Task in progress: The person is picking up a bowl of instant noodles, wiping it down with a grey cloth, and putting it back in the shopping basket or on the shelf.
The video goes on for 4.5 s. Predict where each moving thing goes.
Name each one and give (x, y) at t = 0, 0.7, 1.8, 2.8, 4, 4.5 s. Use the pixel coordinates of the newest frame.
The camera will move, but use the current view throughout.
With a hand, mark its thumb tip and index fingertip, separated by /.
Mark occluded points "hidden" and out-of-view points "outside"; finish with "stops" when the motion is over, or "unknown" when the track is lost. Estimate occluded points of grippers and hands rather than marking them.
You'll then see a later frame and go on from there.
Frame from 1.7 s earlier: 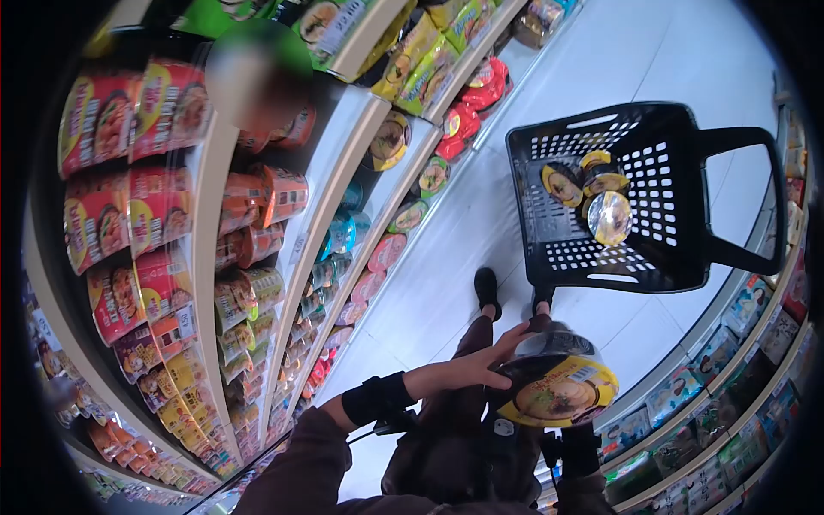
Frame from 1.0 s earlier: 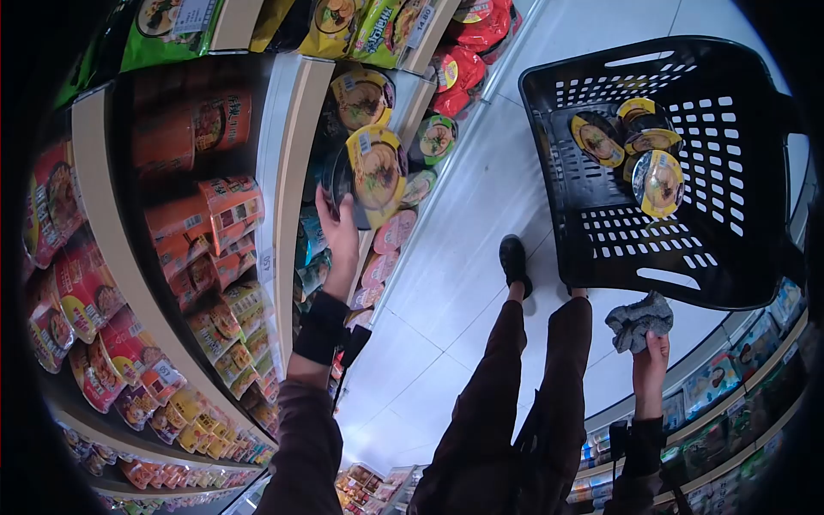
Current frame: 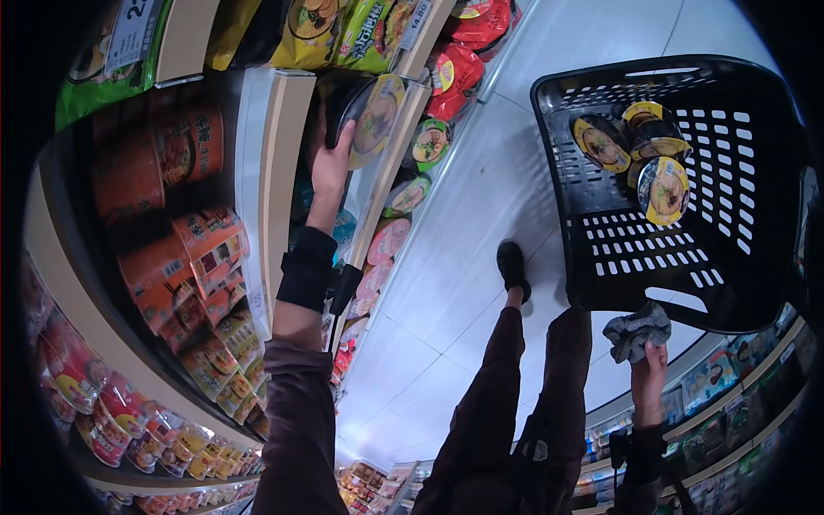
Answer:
yellow and black instant noodle bowl: (655, 136) (655, 136) (655, 136) (663, 136) (686, 181) outside
grey cloth: (637, 332) (639, 339) (640, 345) (679, 357) (655, 415) hidden
left hand: (356, 120)/(323, 101) (348, 118)/(322, 100) (370, 144)/(323, 122) (673, 159)/(661, 118) (697, 216)/(673, 151) unknown
right hand: (651, 341)/(647, 323) (652, 348)/(650, 329) (653, 355)/(650, 336) (677, 370)/(675, 359) (668, 424)/(696, 393) outside

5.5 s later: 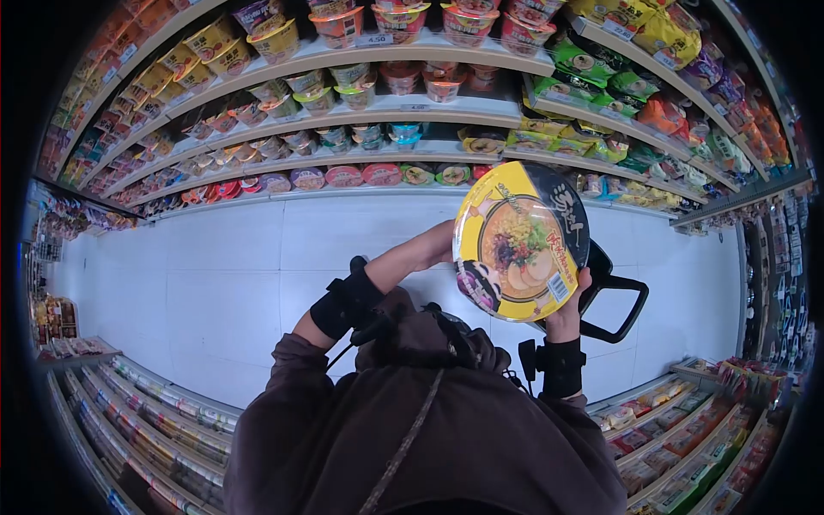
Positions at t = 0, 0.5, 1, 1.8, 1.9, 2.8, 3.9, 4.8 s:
yellow and black instant noodle bowl: (520, 241) (463, 250) (466, 242) (468, 270) (478, 259) (487, 245) (513, 245) (509, 237)
grey cloth: hidden (394, 202) (505, 250) (445, 209) (401, 199) (505, 306) (466, 243) (515, 284)
left hand: (474, 214)/(485, 223) (399, 208)/(434, 206) (483, 308)/(522, 274) (437, 245)/(438, 197) (391, 218)/(379, 183) (489, 347)/(517, 319) (469, 305)/(481, 253) (506, 343)/(534, 301)
right hand: (593, 269)/(541, 240) (541, 248)/(487, 242) (547, 256)/(506, 233) (532, 317)/(508, 249) (554, 307)/(517, 248) (577, 280)/(521, 249) (587, 272)/(540, 238) (526, 359)/(557, 236)

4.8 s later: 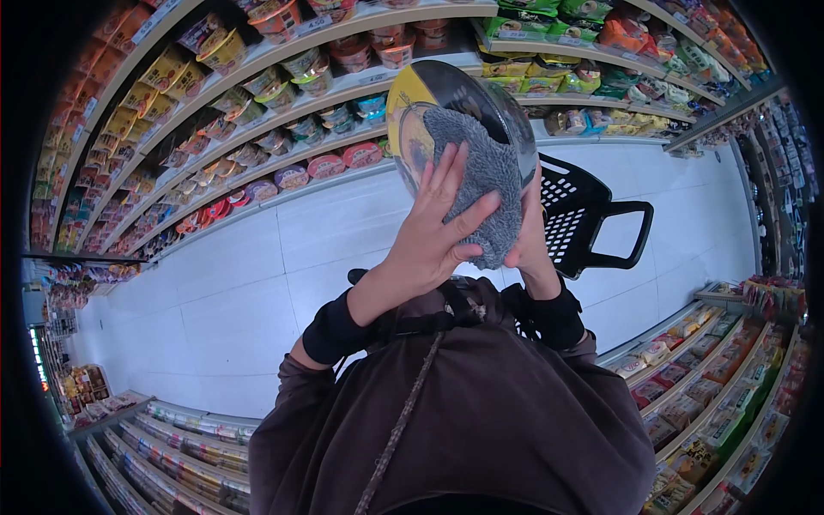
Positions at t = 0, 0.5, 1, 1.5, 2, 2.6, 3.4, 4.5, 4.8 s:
yellow and black instant noodle bowl: (462, 144) (464, 148) (429, 197) (427, 171) (441, 206) (451, 213) (451, 197) (475, 201) (450, 216)
grey cloth: (476, 184) (437, 190) (368, 111) (346, 207) (359, 213) (400, 199) (431, 268) (365, 195) (356, 212)
left hand: (486, 254)/(503, 197) (463, 276)/(439, 166) (383, 174)/(393, 161) (372, 201)/(380, 168) (382, 265)/(365, 182) (418, 237)/(417, 170) (432, 270)/(457, 260) (417, 261)/(411, 210) (407, 265)/(400, 225)
right hand: (510, 265)/(521, 138) (447, 249)/(518, 139) (468, 287)/(488, 163) (481, 251)/(499, 149) (480, 250)/(493, 164) (476, 234)/(481, 170) (484, 234)/(515, 161) (491, 250)/(497, 208) (507, 280)/(515, 169)

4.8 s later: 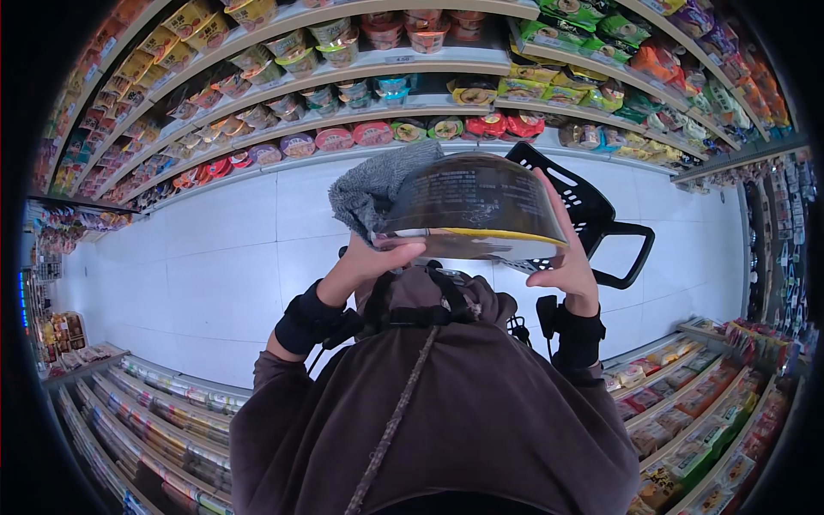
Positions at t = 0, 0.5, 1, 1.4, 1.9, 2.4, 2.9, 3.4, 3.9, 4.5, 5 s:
yellow and black instant noodle bowl: (471, 209) (475, 211) (489, 224) (487, 230) (501, 222) (521, 241) (536, 225) (546, 184) (485, 171) (460, 175) (483, 164)
grey cloth: (373, 188) (390, 199) (459, 243) (414, 258) (371, 205) (449, 236) (419, 218) (417, 193) (383, 179) (377, 190) (387, 167)
left hand: (418, 252)/(416, 209) (425, 256)/(416, 182) (447, 287)/(489, 249) (421, 301)/(449, 260) (341, 223)/(400, 168) (449, 315)/(492, 232) (414, 264)/(451, 196) (398, 201)/(438, 166) (423, 202)/(418, 162) (402, 178)/(413, 163) (359, 138)/(402, 133)
right hand: (521, 283)/(545, 174) (502, 250)/(517, 173) (491, 247)/(500, 184) (508, 246)/(526, 182) (548, 217)/(563, 175) (550, 219)/(551, 176) (556, 224)/(556, 180) (576, 234)/(554, 198) (519, 199)/(514, 171) (516, 184)/(510, 165) (528, 177)/(503, 169)

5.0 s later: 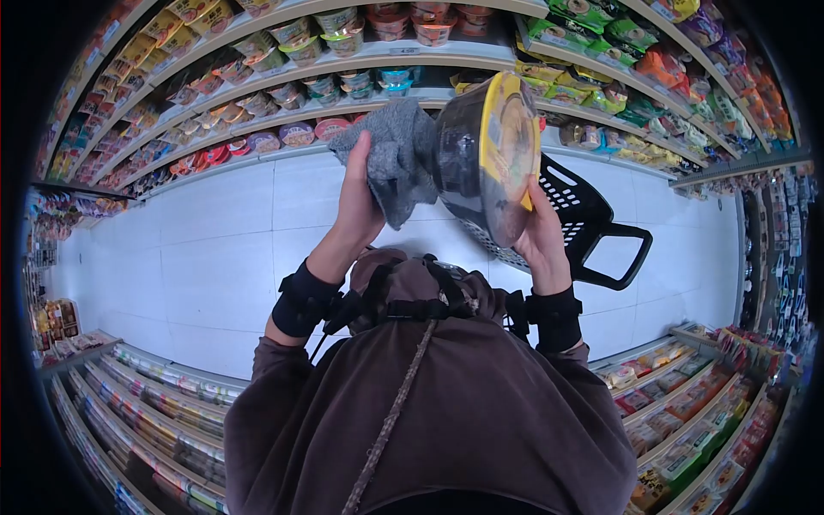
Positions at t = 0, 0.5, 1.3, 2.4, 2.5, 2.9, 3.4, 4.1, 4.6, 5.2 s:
yellow and black instant noodle bowl: (489, 158) (545, 142) (501, 164) (476, 136) (468, 139) (451, 190) (458, 213) (486, 157) (529, 121) (528, 140)
grey cloth: (393, 157) (456, 196) (418, 163) (400, 187) (390, 188) (360, 176) (382, 167) (403, 179) (433, 194) (394, 171)
left hand: (366, 126)/(410, 123) (458, 190)/(484, 182) (429, 185)/(442, 111) (440, 177)/(441, 150) (425, 173)/(428, 151) (387, 179)/(410, 176) (366, 140)/(411, 139) (390, 176)/(423, 135) (408, 166)/(442, 164) (352, 132)/(402, 130)
right hand: (533, 174)/(509, 165) (542, 177)/(520, 166) (524, 188)/(495, 176) (523, 177)/(512, 154) (518, 184)/(512, 160) (527, 192)/(516, 166) (509, 205)/(493, 195) (526, 174)/(506, 164) (563, 159)/(543, 143) (563, 173)/(549, 157)

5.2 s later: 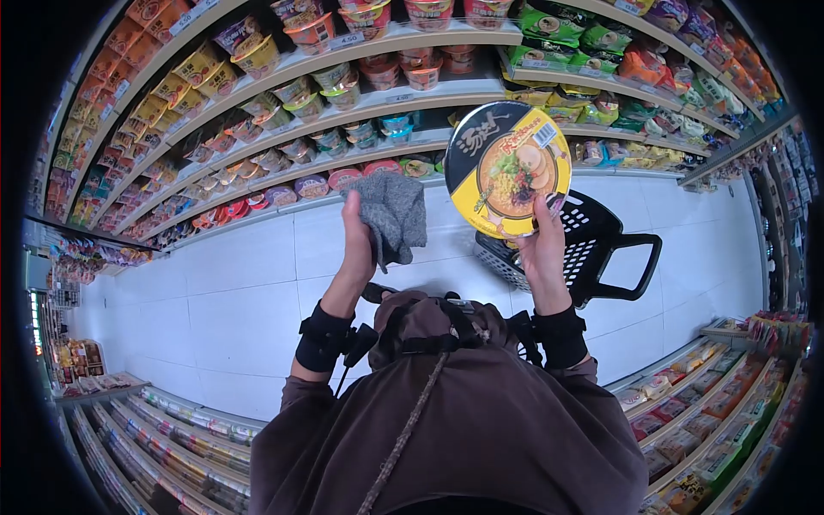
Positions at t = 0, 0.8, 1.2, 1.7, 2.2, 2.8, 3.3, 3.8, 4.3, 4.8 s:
yellow and black instant noodle bowl: (507, 170) (472, 196) (469, 223) (493, 211) (448, 152) (455, 121) (441, 121) (438, 126) (441, 124) (451, 121)
grey cloth: (389, 216) (493, 232) (499, 247) (508, 242) (512, 251) (521, 264) (514, 262) (510, 257) stops
left hand: (347, 187)/(393, 179) (480, 217)/(474, 173) (438, 223)/(438, 212) (472, 222)/(462, 187) (426, 161)/(422, 144) (436, 130)/(441, 110) (432, 123)/(422, 113) (431, 121)/(439, 109) (434, 117)/(439, 103) (436, 131)/(436, 115)
right hand: (543, 194)/(530, 182) (512, 214)/(503, 201) (527, 221)/(504, 219) (489, 238)/(516, 221) (507, 243)/(518, 244) (516, 260)/(531, 264) (511, 257)/(524, 262) (506, 252)/(520, 257) stops

